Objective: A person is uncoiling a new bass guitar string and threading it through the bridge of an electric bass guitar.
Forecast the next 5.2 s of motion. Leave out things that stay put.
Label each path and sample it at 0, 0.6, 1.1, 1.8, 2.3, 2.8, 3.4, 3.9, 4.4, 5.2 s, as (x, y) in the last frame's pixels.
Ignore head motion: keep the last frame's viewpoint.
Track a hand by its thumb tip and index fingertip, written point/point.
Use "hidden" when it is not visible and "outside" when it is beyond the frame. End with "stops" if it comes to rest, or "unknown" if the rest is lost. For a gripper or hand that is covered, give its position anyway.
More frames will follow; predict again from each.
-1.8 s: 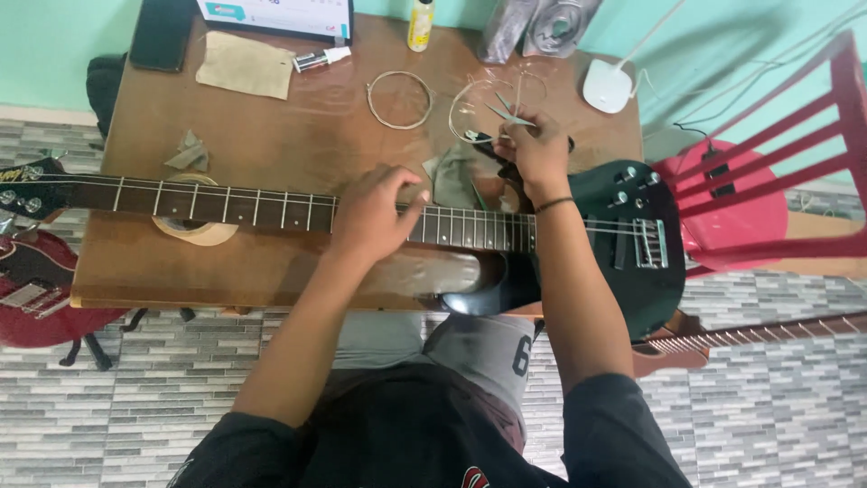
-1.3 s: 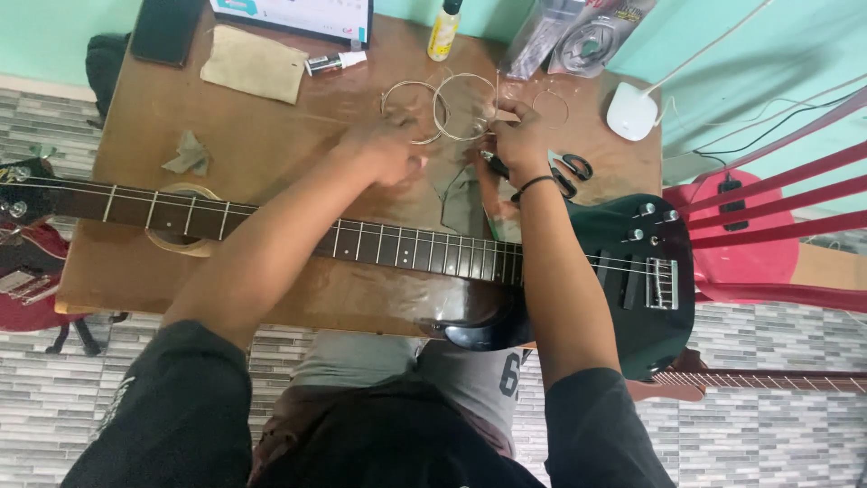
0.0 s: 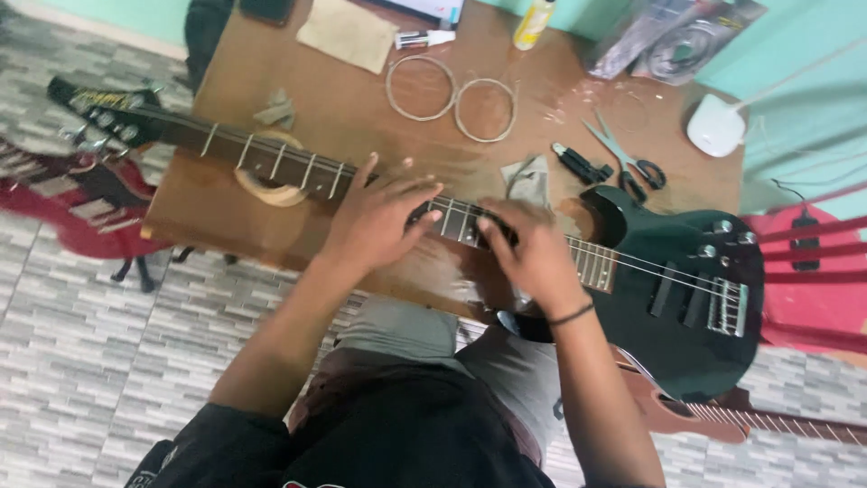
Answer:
left hand: (436, 216)/(439, 189) (122, 186)/(95, 175) (94, 144)/(87, 126) (78, 139)/(69, 122) (81, 159)/(70, 115) (96, 167)/(69, 117) (106, 172)/(101, 132) (110, 166)/(80, 127) (111, 171)/(90, 133) (112, 177)/(94, 133)
right hand: (483, 218)/(479, 197) (314, 214)/(298, 174) (166, 162)/(149, 113) (165, 151)/(165, 115) stops

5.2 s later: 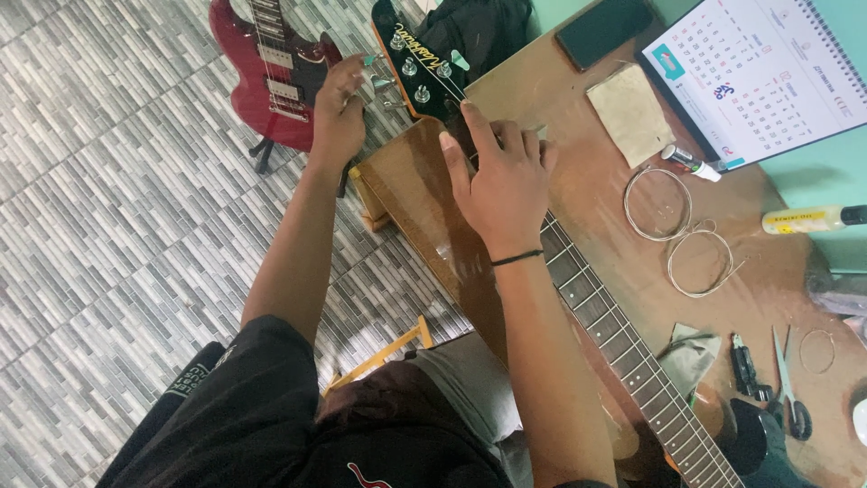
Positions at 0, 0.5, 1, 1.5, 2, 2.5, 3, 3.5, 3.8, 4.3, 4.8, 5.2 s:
long bass string with curled end: (596, 287) (596, 287) (596, 287) (596, 287) (596, 287) (606, 293) (614, 294) (503, 156) (560, 261) (668, 462) outside outside
left hand: (353, 105)/(376, 66) (346, 93)/(367, 58) (356, 107)/(385, 69) (351, 101)/(362, 52) (410, 34)/(411, 29) (407, 29)/(405, 11) outside (509, 111)/(476, 57) (634, 271)/(615, 185) outside (743, 452)/(751, 393) outside
right hand: (446, 141)/(466, 109) (446, 141)/(467, 108) (447, 138)/(467, 108) (447, 138)/(467, 108) (450, 136)/(471, 110) (452, 136)/(475, 107) (457, 133)/(478, 111) (495, 142)/(497, 165) (535, 266)/(542, 271) outside outside outside

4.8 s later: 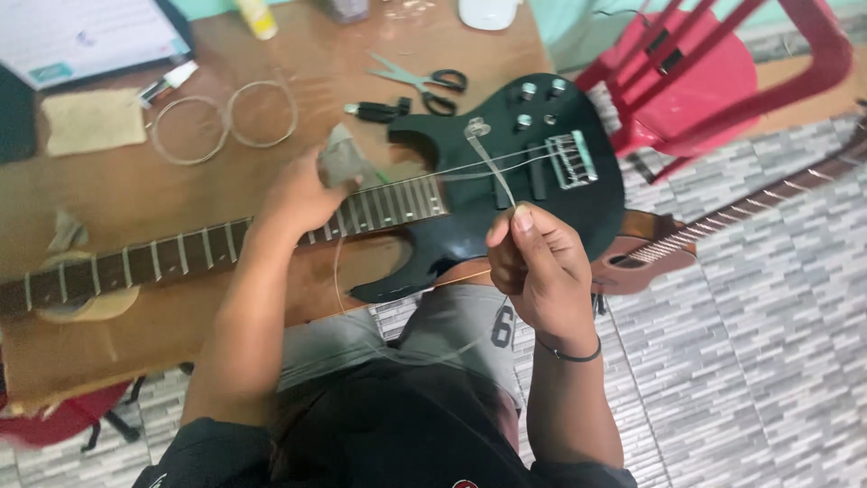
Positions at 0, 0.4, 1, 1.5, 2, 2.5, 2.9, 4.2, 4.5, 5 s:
long bass string with curled end: (454, 355) (414, 354) (396, 355) (407, 343) (406, 342) (420, 319) (499, 177) (431, 277) (427, 305) (430, 298)
left hand: (356, 183)/(328, 149) (452, 195)/(442, 176) (492, 188)/(485, 193) (535, 175)/(531, 179) (542, 174)/(536, 182) (546, 165)/(537, 173) (511, 182)/(510, 185) (540, 189)/(533, 193) (547, 199)/(534, 218) (538, 183)/(528, 207)
right hand: (522, 214)/(489, 240) (585, 204)/(561, 213) (600, 182)/(587, 183) (571, 170)/(565, 164) (578, 174)/(575, 160) (581, 177)/(583, 162) (577, 185)/(586, 147) (542, 180)/(551, 163) stops

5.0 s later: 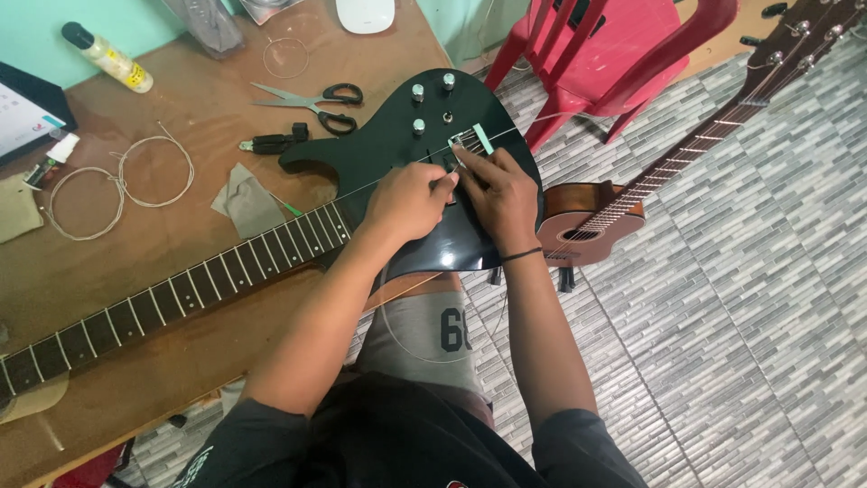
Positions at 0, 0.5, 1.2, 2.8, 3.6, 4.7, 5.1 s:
long bass string with curled end: (385, 312) (387, 297) (416, 294) (435, 157) (496, 143) (516, 168) (523, 152)
left hand: (451, 177)/(449, 205) (448, 180)/(447, 209) (445, 190)/(444, 219) (438, 157)/(445, 201) (443, 155)/(434, 173) (460, 157)/(455, 183) (458, 155)/(438, 178)
right hand: (461, 167)/(461, 149) (464, 165)/(462, 155) (460, 170)/(456, 158) (493, 255)/(512, 243) (529, 142)/(523, 167) (539, 188)/(539, 205) (598, 189)/(594, 206)

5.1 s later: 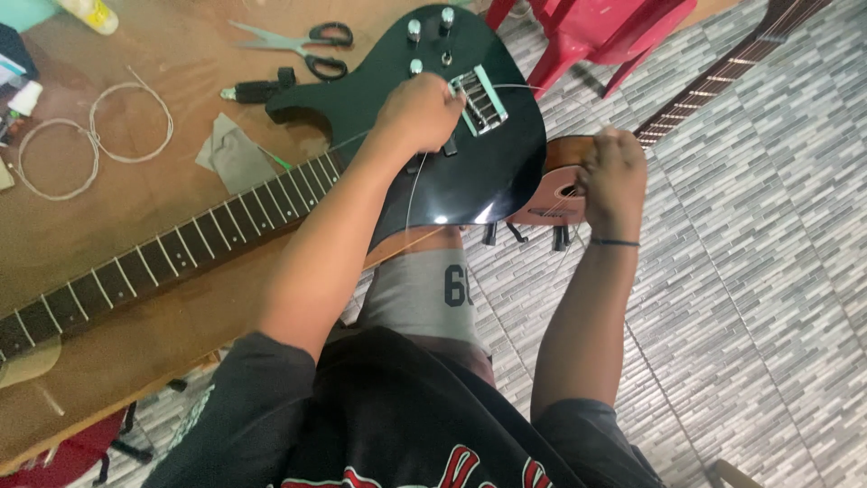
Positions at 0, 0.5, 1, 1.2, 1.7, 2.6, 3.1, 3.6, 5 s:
long bass string with curled end: (528, 88) (526, 73) (506, 86) (528, 95) (506, 85) (506, 86) (503, 81) stops
left hand: (459, 93)/(438, 119) (456, 96)/(452, 116) (424, 106)/(421, 133) (411, 106)/(409, 135) (442, 107)/(437, 123) (455, 118)/(453, 99) (459, 120)/(467, 101) (461, 108)/(465, 96) (462, 82)/(441, 91)
right hand: (606, 128)/(601, 147) (570, 125)/(584, 115) (512, 86)/(508, 97) (538, 106)/(530, 114) (505, 82)/(507, 94) (498, 85)/(501, 89) (494, 82)/(500, 86) (495, 82)/(500, 87) (508, 78)/(508, 96)

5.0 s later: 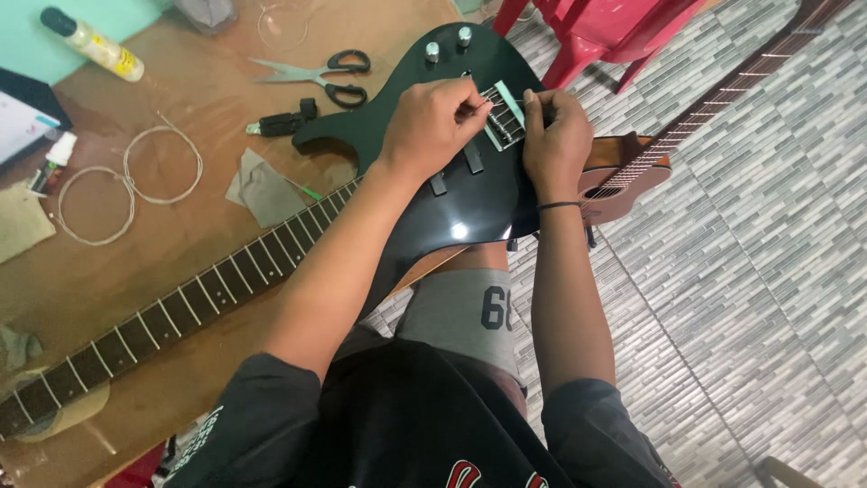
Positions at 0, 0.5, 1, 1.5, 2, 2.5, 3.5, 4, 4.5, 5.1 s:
long bass string with curled end: (523, 100) (534, 101) (539, 96) (533, 96) (543, 100) (541, 98) (525, 102) (533, 102) stops
left hand: (486, 105)/(466, 116) (496, 112)/(493, 101) (507, 147)/(495, 129) (486, 146)/(465, 121) (487, 90)/(475, 96) (500, 97)/(471, 91) (474, 126)/(477, 106) (470, 114)/(471, 107) (481, 122)/(467, 124) (489, 100)/(473, 111)
right hand: (529, 95)/(531, 112) (520, 101)/(526, 99) (507, 116)/(524, 133) (524, 98)/(528, 86) (578, 90)/(565, 108) (562, 93)/(557, 104) (526, 101)/(531, 112) (528, 99)/(530, 113) (531, 100)/(534, 113) (534, 100)/(540, 114)

